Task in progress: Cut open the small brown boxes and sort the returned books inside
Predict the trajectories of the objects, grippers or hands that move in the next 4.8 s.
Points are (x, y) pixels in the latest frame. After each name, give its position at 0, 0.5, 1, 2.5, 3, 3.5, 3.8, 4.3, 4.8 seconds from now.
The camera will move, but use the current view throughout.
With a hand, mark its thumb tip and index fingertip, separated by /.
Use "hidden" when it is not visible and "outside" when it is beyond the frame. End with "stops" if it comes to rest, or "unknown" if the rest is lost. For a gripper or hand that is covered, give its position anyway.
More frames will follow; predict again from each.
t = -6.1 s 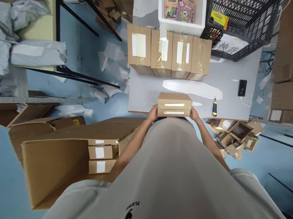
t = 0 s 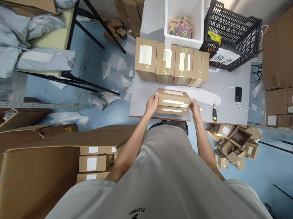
small brown cardboard box: (174, 102) (172, 103) (177, 96) (175, 103) (175, 103) (175, 103) (174, 106) (174, 104) (173, 102)
row of four taped brown boxes: (172, 63) (172, 63) (172, 63) (171, 63) (189, 67) (190, 64) stops
yellow and black utility knife: (214, 113) (214, 113) (214, 113) (214, 113) (214, 113) (210, 111) (201, 110) (172, 107) (169, 108)
left hand: (157, 93)/(160, 97) (158, 98)/(158, 98) (161, 95)/(160, 93) (146, 65)/(139, 61) (168, 71)/(159, 65) (161, 103)/(153, 92) (165, 112)/(163, 102) (166, 111)/(165, 99) (164, 110)/(165, 99)
right hand: (193, 98)/(187, 102) (189, 103)/(185, 105) unknown

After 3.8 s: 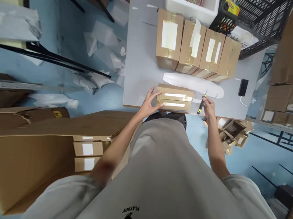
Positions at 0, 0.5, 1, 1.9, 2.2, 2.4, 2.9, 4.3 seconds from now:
small brown cardboard box: (174, 99) (174, 97) (173, 95) (173, 94) (173, 95) (173, 96) (175, 98) (182, 91)
yellow and black utility knife: (202, 104) (172, 100) (167, 101) (164, 98) (165, 98) (167, 98) (189, 102) (200, 100)
left hand: (164, 105)/(161, 93) (164, 104)/(163, 90) (162, 103)/(164, 89) (163, 102)/(163, 88) (163, 103)/(164, 88) (163, 104)/(163, 89) (163, 104)/(163, 90) (186, 90)/(182, 80)
right hand: (203, 98)/(203, 99) (171, 103)/(170, 96) (162, 103)/(167, 102) (160, 100)/(166, 101) (161, 99)/(167, 100) (163, 100)/(170, 100) (186, 103)/(191, 106) (197, 100)/(196, 103)

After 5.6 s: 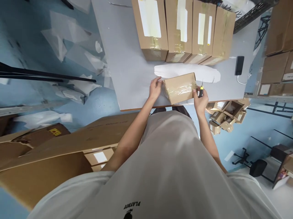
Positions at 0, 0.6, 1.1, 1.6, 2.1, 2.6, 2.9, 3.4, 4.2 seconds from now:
yellow and black utility knife: (201, 91) (178, 94) (172, 93) (170, 97) (168, 97) (170, 102) (200, 94) (199, 92) (195, 92)
right hand: (195, 89)/(196, 87) (175, 97)/(175, 97) (171, 96)/(169, 89) (167, 98)/(169, 93) (171, 103)/(171, 98) (173, 107)/(172, 103) (195, 96)/(195, 97) (194, 93)/(194, 95) (196, 96)/(193, 89)

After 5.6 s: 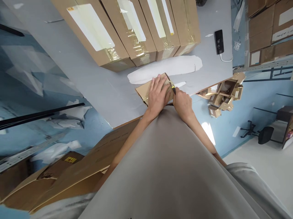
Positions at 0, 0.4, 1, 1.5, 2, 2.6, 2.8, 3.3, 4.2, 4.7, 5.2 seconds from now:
small brown cardboard box: (155, 90) (156, 91) (156, 91) (155, 95) (143, 99) (156, 89) stops
yellow and black utility knife: (173, 88) (176, 93) (175, 94) (181, 102) (169, 89) (179, 79) (179, 80) (180, 80) (180, 78) (174, 80) (176, 79)
left hand: (174, 91)/(173, 84) (174, 92)/(172, 85) (171, 92)/(171, 87) (169, 96)/(166, 87) (134, 105)/(128, 92) (140, 98)/(137, 90) (140, 98)/(137, 90) (140, 94)/(136, 92) stops
right hand: (177, 95)/(175, 93) (178, 98)/(177, 98) (178, 99)/(176, 97) (181, 105)/(180, 108) (162, 85)/(167, 91) (175, 81)/(175, 86) (176, 82)/(176, 87) (177, 82)/(176, 85) (177, 81)/(178, 79) (173, 83)/(173, 80) (176, 82)/(174, 81)

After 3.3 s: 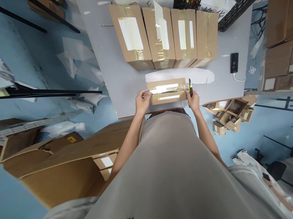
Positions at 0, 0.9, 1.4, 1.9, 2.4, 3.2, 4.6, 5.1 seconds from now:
yellow and black utility knife: (190, 88) (190, 87) (185, 87) (186, 86) (160, 92) (179, 92) (187, 93) (184, 94)
left hand: (151, 93)/(148, 91) (152, 94)/(148, 91) (152, 94)/(149, 91) (153, 94)/(149, 91) (154, 96)/(150, 89) (155, 97)/(150, 90) (153, 89)/(145, 89) (145, 91)/(139, 90)
right hand: (187, 89)/(185, 93) (187, 88)/(188, 87) (183, 89)/(184, 87) (185, 89)/(184, 88) (163, 93)/(163, 91) (177, 93)/(178, 94) (183, 89)/(184, 92) (179, 88)/(182, 93)

